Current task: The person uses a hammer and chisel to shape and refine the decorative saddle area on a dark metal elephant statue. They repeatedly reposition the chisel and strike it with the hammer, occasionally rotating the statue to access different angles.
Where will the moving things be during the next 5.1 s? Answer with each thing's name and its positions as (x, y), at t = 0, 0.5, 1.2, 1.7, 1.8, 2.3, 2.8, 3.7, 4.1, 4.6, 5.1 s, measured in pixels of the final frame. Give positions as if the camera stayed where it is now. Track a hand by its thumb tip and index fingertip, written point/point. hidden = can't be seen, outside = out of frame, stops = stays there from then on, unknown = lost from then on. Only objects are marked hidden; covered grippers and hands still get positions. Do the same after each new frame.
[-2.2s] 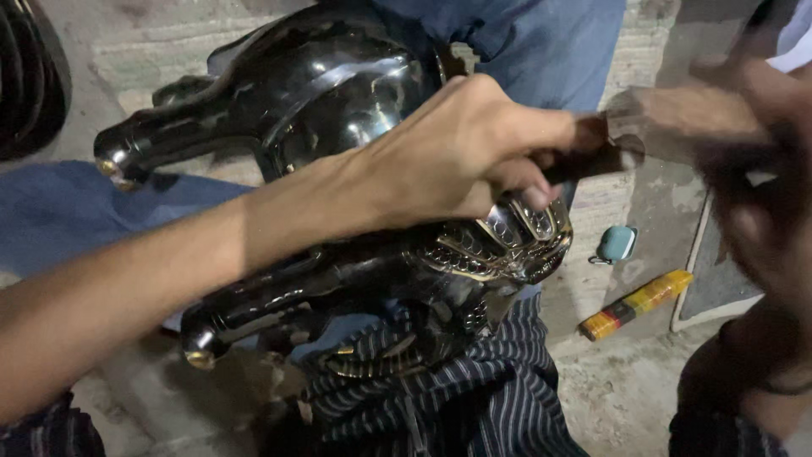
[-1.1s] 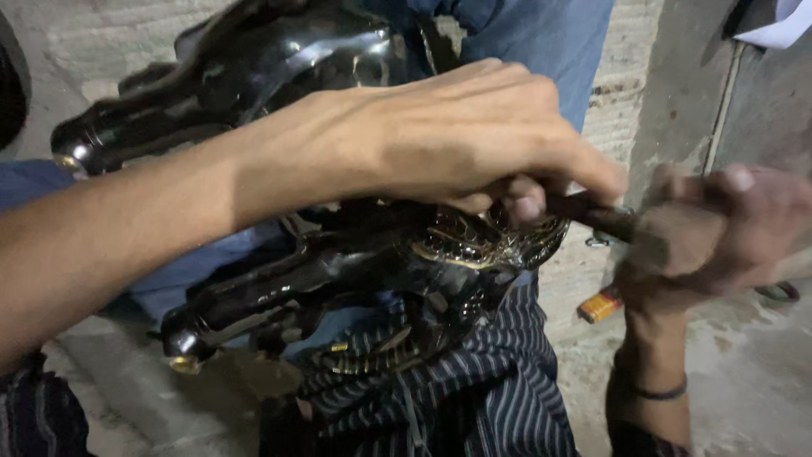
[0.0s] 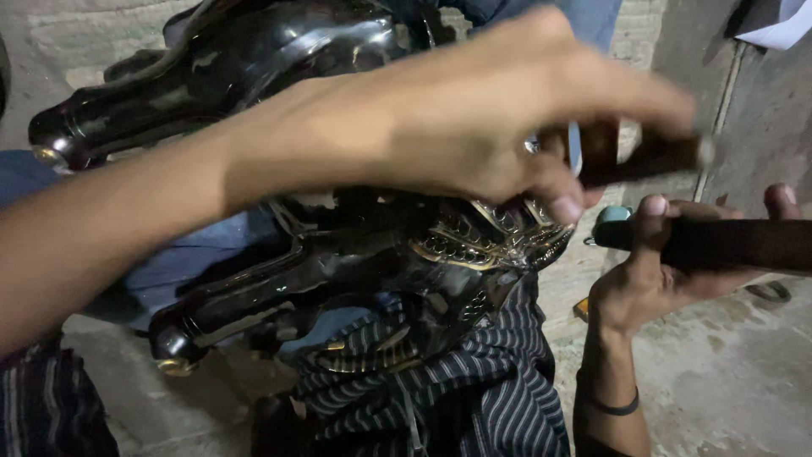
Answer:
metal chisel: (641, 163) (615, 240) (601, 248) (604, 219) (605, 205) (589, 153) (528, 108) (515, 107) (529, 103) (572, 128) (614, 159)
wooden mallet stick: (723, 244) (744, 259) (714, 287) (757, 231) (760, 204) (737, 173) (795, 112) outside (716, 8) outside outside
left hand: (570, 172)/(652, 127) (574, 216)/(660, 227) (575, 213)/(640, 231) (546, 189)/(617, 200) (532, 180)/(612, 192) (520, 127)/(616, 141) (526, 136)/(552, 74) (508, 141)/(519, 104) (508, 141)/(521, 111) (508, 138)/(586, 91) (563, 157)/(651, 131)
right hand: (655, 210)/(785, 233) (701, 240)/(767, 220) (704, 249)/(736, 233) (716, 211)/(756, 190) (715, 205)/(758, 183) (694, 187)/(758, 149) (713, 150)/(744, 116) (701, 98)/(706, 15) (679, 66)/outside (720, 118)/(741, 18) (734, 193)/(773, 155)

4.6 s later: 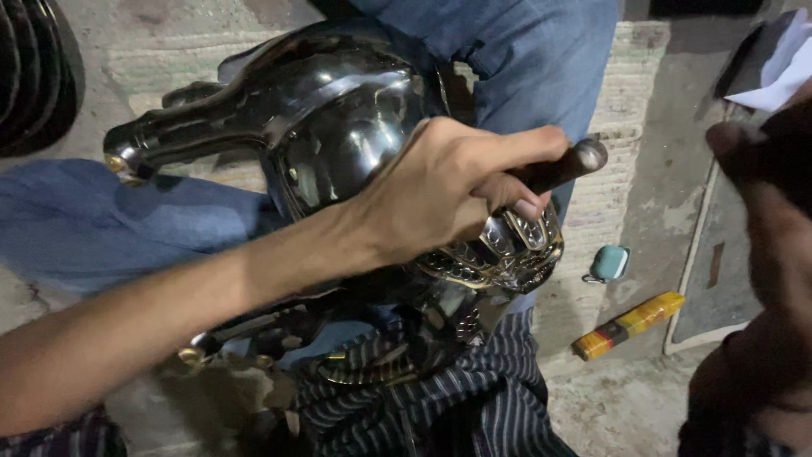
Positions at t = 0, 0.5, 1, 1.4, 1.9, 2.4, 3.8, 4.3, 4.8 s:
metal chisel: (558, 170) (592, 198) (598, 223) (596, 228) (588, 244) (593, 240) (595, 286) (587, 280) (588, 242)
wooden mallet stick: (780, 150) (770, 224) (693, 240) (747, 280) (736, 289) (709, 287) (745, 353) (762, 349) (766, 289)
left hand: (505, 175)/(569, 141) (551, 193)/(621, 176) (559, 231)/(627, 206) (579, 226)/(614, 223) (543, 245)/(597, 239) (596, 227)/(599, 255) (576, 266)/(675, 292) (570, 271)/(633, 280) (526, 213)/(616, 228)
right hand: (684, 169)/(694, 92) (700, 233)/(730, 203) (669, 234)/(738, 219) (663, 245)/(733, 241) (645, 241)/(726, 228) (645, 246)/(726, 245) (682, 293)/(731, 298) (697, 291)/(724, 305) (702, 265)/(733, 270)

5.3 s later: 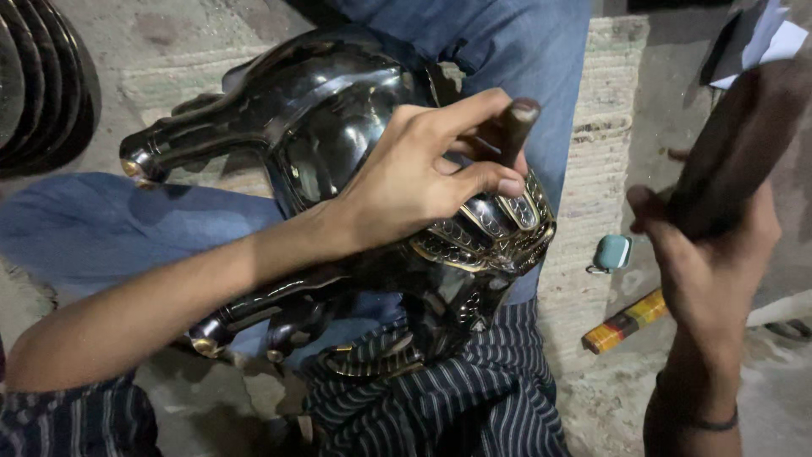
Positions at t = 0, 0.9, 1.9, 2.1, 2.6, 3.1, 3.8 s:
metal chisel: (514, 137) (504, 137) (575, 169) (583, 181) (581, 224) (573, 251) (567, 251)
wooden mallet stick: (733, 150) (619, 68) (715, 162) (736, 201) (654, 238) (715, 291) (700, 268)
left hand: (500, 161)/(524, 132) (509, 162)/(523, 133) (548, 183)/(618, 146) (547, 195)/(599, 171) (539, 216)/(614, 215) (537, 241)/(596, 248) (539, 250)/(572, 240)
right hand: (648, 206)/(699, 152) (689, 99)/(685, 62) (701, 209)/(710, 151) (681, 205)/(708, 180) (640, 213)/(666, 218) (636, 216)/(655, 233) (660, 228)/(706, 231)

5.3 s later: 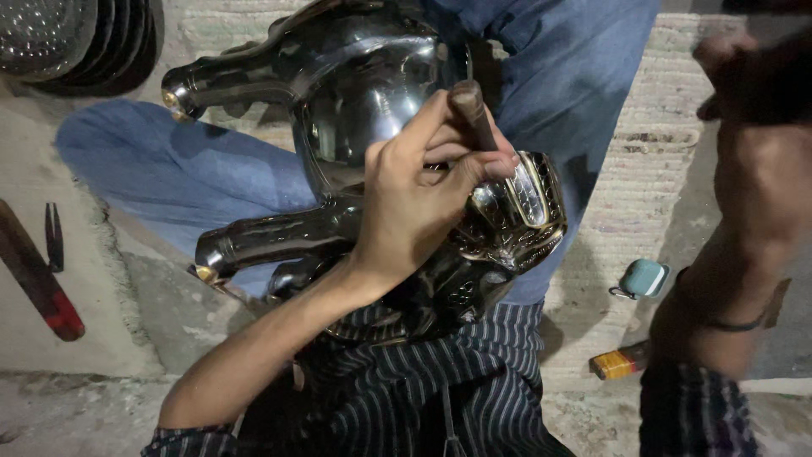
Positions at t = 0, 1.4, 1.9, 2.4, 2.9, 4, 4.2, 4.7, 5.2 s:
metal chisel: (477, 124) (563, 104) (595, 255) (592, 280) (594, 249) (483, 134) (481, 133) (504, 136) (563, 149)
wooden mallet stick: (768, 83) (766, 156) (713, 278) (763, 348) (779, 334) (758, 49) (801, 34) (597, 60) (749, 87)
left hand: (479, 151)/(489, 128) (550, 155)/(583, 88) (569, 230)/(651, 245) (579, 258)/(655, 281) (565, 235)/(620, 251) (496, 163)/(491, 137) (501, 162)/(491, 138) (499, 154)/(515, 138) (520, 165)/(568, 134)
right hand: (725, 71)/(737, 42) (675, 154)/(741, 126) (643, 268)/(706, 256) (707, 288)/(739, 298) (717, 291)/(753, 294) (691, 122)/outside (680, 110)/outside (666, 109)/(707, 23) (689, 148)/(730, 92)

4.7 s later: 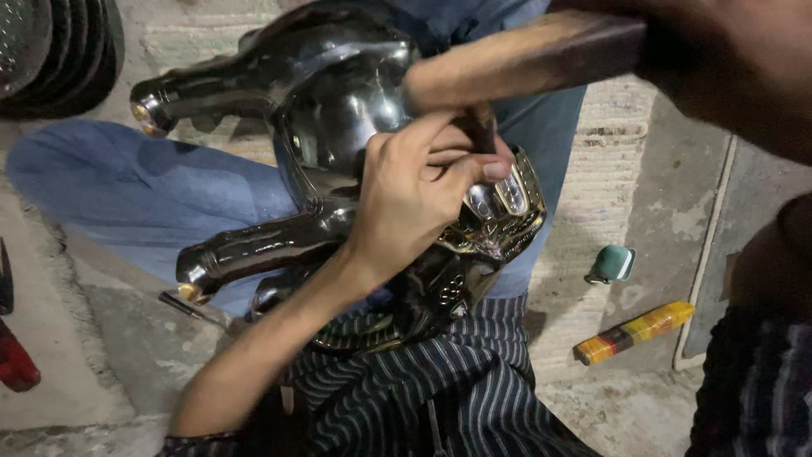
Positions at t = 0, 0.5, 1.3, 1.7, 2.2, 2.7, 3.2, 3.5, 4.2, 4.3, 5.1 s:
metal chisel: (482, 129) (536, 139) (582, 201) (582, 218) (574, 247) (566, 246) (593, 228) (583, 252) (570, 258) (569, 249) (487, 155)
wooden mallet stick: (558, 57) (690, 75) (688, 223) (732, 270) (655, 276) (651, 310) (696, 281) (705, 280) (731, 315) (666, 283) (726, 142)
left hand: (478, 147)/(492, 131) (498, 157)/(539, 125) (529, 204)/(616, 180) (542, 223)/(604, 215) (540, 232)/(591, 242) (532, 228)/(565, 244) (558, 241)/(633, 219) (550, 233)/(611, 250) (538, 235)/(590, 245) (537, 227)/(587, 238) (519, 183)/(513, 135)
right hand: (623, 98)/(650, 20) (645, 133)/(675, 80) (679, 218)/(710, 204) (673, 239)/(731, 228) (636, 244)/(689, 253) (617, 240)/(676, 250) (644, 235)/(707, 238) (650, 237)/(699, 237) (686, 262)/(724, 262) (682, 255)/(717, 252) (667, 154)/(677, 137)

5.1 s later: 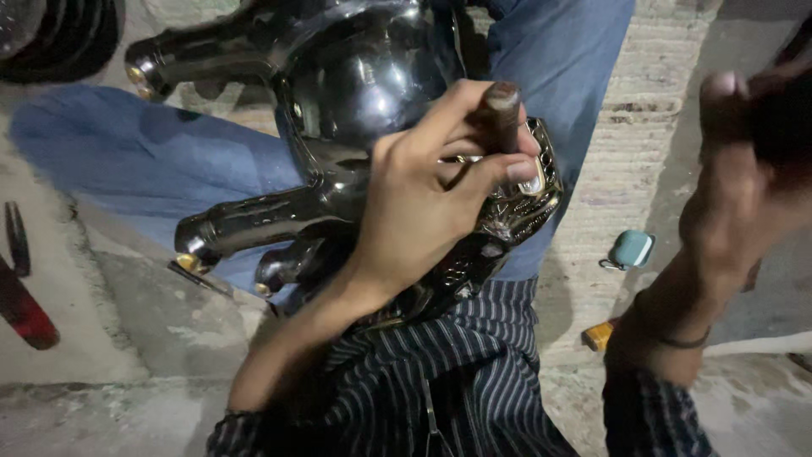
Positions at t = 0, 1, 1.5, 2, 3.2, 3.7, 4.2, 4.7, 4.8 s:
metal chisel: (504, 123) (509, 116) (547, 122) (591, 158) (609, 213) (594, 238) (578, 250) (628, 249) (605, 245)
wooden mallet stick: (780, 117) (627, 28) (795, 13) (796, 174) (727, 248) (665, 274) (663, 313) (718, 297) (722, 294)
left hand: (537, 156)/(535, 101) (505, 139)/(513, 115) (535, 144)/(561, 106) (527, 155)/(604, 135) (583, 219)/(649, 197) (578, 226)/(604, 237) (533, 223)/(568, 240) (579, 225)/(678, 234) (573, 230)/(659, 242)
right hand: (708, 130)/(722, 111) (668, 35)/(672, 13) (680, 56)/(682, 38) (735, 168)/(743, 154) (726, 230)/(745, 231) (651, 233)/(713, 242) (645, 238)/(676, 260) (646, 241)/(685, 242) (644, 243)/(686, 245)

